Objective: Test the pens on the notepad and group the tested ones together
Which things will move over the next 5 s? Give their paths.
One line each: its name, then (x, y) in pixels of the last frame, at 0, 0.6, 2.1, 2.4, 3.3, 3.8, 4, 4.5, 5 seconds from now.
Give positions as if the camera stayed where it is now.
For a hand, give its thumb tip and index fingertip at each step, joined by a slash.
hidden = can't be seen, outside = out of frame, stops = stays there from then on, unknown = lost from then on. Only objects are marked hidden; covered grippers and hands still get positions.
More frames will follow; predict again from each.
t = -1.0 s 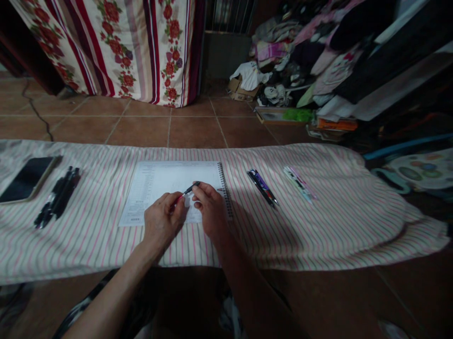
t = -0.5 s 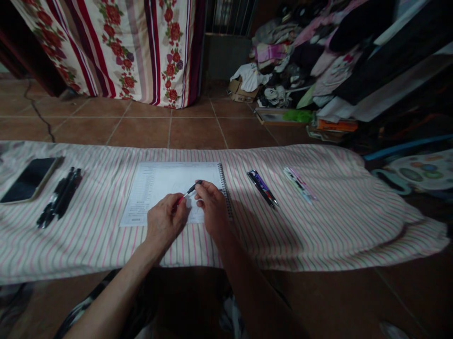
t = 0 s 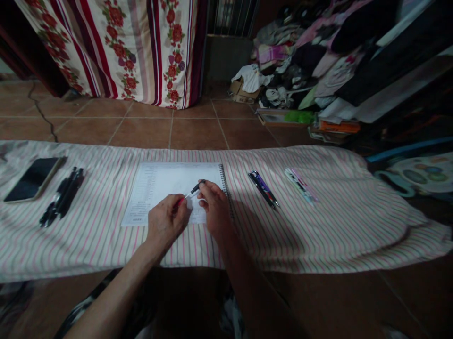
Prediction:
black pen barrel: (197, 186) (197, 185) (199, 184) (208, 180) (228, 182) (223, 189) (222, 193) (219, 194) (218, 194)
white pen ink refill: (188, 195) (188, 195) (189, 193) (192, 191) (193, 192) (197, 187) (199, 188) (195, 188) (195, 188)
right hand: (201, 184)/(198, 183) (201, 184)/(198, 183) (204, 182)/(201, 180) (213, 178)/(212, 176) (229, 184)/(229, 179) (223, 194)/(222, 191) (221, 197)/(219, 194) (224, 194)/(218, 193) (220, 185)/(216, 185)

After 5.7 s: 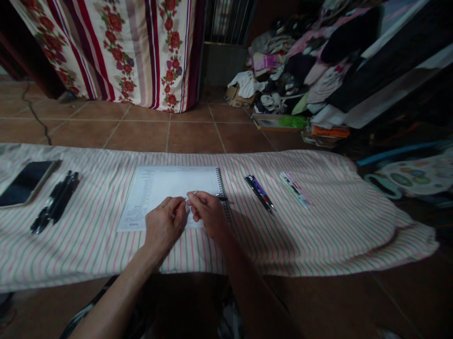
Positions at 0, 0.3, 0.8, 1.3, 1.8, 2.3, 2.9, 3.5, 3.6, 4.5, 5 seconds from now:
pink pen grip section: hidden hidden (182, 203) (178, 203) (175, 204) (172, 202) (171, 202) (169, 202) (168, 204) (167, 203) (163, 202)
white pen ink refill: (188, 198) (188, 199) (189, 199) (190, 198) (195, 195) (199, 193) (199, 193) (199, 194) (199, 194) (193, 190) (181, 194)
left hand: (182, 204)/(185, 202) (182, 205)/(186, 202) (182, 206)/(185, 200) (180, 207)/(181, 200) (178, 207)/(178, 199) (173, 205)/(173, 201) (171, 204)/(173, 201) (168, 204)/(173, 200) (167, 204)/(172, 200) (164, 201)/(167, 198) (153, 203)/(156, 199)
right hand: (189, 193)/(189, 204) (190, 194)/(189, 202) (195, 191)/(190, 196) (202, 187)/(198, 190) (209, 184)/(205, 187) (212, 183)/(208, 187) (212, 183)/(208, 186) (212, 183)/(208, 186) (211, 183)/(208, 186) (199, 188)/(195, 185) (180, 209)/(175, 200)

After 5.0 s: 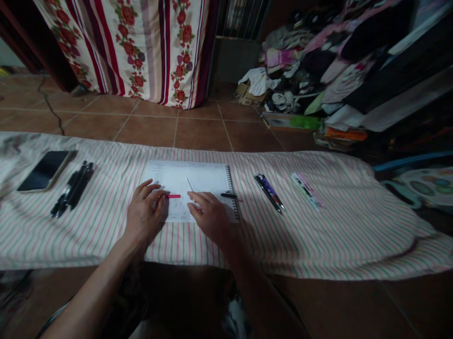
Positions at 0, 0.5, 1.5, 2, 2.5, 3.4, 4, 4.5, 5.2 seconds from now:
pink pen grip section: (173, 196) (173, 196) (173, 196) (169, 190) (170, 193) (167, 191) (164, 189) (161, 187) (159, 184)
white pen ink refill: (192, 189) (179, 194) (179, 194) (179, 194) (179, 194) (179, 194) (173, 194) (176, 195) (170, 191)
left hand: (164, 196)/(166, 193) (162, 195)/(165, 193) (164, 196)/(169, 194) (160, 192)/(165, 189) (161, 194)/(165, 192) (158, 194)/(163, 193) (154, 193)/(159, 192) (152, 192)/(157, 191) (150, 190)/(154, 187)
right hand: (190, 204)/(185, 195) (186, 206)/(185, 198) (195, 199)/(190, 192) (194, 199)/(187, 195) (185, 202)/(176, 200) (169, 204)/(161, 206) (170, 202)/(167, 206) (170, 204)/(167, 206) (172, 193)/(165, 191)

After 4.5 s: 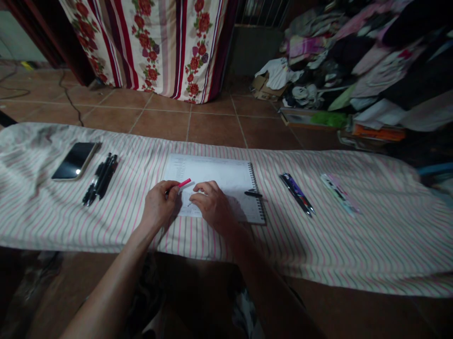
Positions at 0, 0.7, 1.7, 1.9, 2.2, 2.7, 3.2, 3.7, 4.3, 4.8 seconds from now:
pink pen grip section: (185, 183) (182, 180) (205, 187) (208, 188) (210, 189) (204, 189) (208, 189) (211, 190) (214, 186) (218, 187)
white pen ink refill: (200, 192) (199, 187) (238, 182) (239, 183) (240, 181) (242, 181) (238, 180) stops
left hand: (176, 187)/(180, 186) (174, 185)/(177, 183) (198, 190)/(200, 189) (201, 191)/(203, 191) (202, 191)/(204, 191) (197, 191)/(198, 189) (201, 190)/(203, 190) (203, 190)/(205, 191) (213, 191)/(210, 191) (216, 192)/(214, 190)
right hand: (193, 200)/(190, 202) (199, 190)/(191, 187) (243, 176)/(237, 171) (248, 176)/(244, 172) (251, 175)/(247, 172) (254, 174)/(250, 173) (251, 174)/(248, 173) (248, 175)/(245, 174) (243, 176)/(240, 176) (238, 178)/(235, 177)

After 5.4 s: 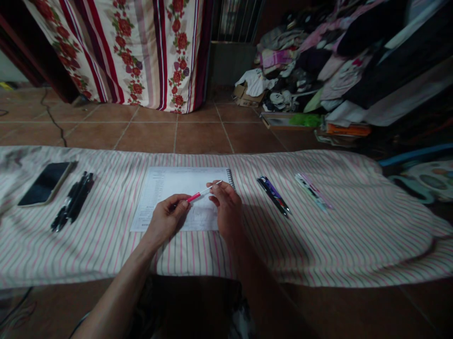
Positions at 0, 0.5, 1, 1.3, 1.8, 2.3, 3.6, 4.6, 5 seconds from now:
pink pen grip section: (193, 197) (194, 197) (194, 197) (192, 196) (193, 197) (190, 198) (199, 210) stops
white pen ink refill: (210, 188) (208, 189) (208, 189) (207, 188) (207, 189) (214, 189) (191, 187) stops
left hand: (192, 203)/(191, 200) (191, 203)/(191, 201) (191, 202)/(192, 200) (189, 202)/(190, 200) (190, 203)/(190, 200) (186, 203)/(186, 202) (193, 210)/(194, 210) (194, 209)/(190, 212) (193, 211)/(191, 213)
right hand: (215, 184)/(213, 184) (212, 185)/(211, 184) (212, 186)/(210, 185) (211, 186)/(210, 185) (210, 187)/(209, 185) (226, 181)/(225, 183) (205, 188)/(204, 191) stops

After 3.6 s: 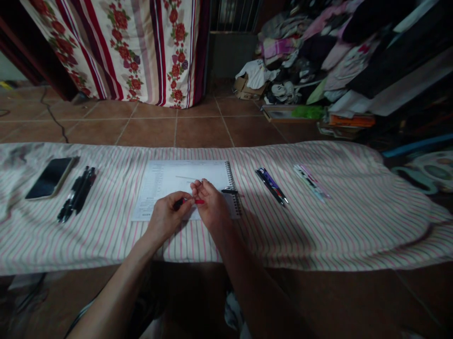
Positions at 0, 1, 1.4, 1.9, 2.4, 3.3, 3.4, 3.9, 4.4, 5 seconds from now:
white pen ink refill: (190, 179) (191, 180) (191, 180) (193, 179) (192, 181) (191, 180) (191, 180) (192, 180) (194, 180) (199, 178)
left hand: (192, 201)/(193, 201) (192, 199)/(190, 203) (192, 201)/(190, 204) (194, 207)/(193, 210) (199, 210)/(201, 207) stops

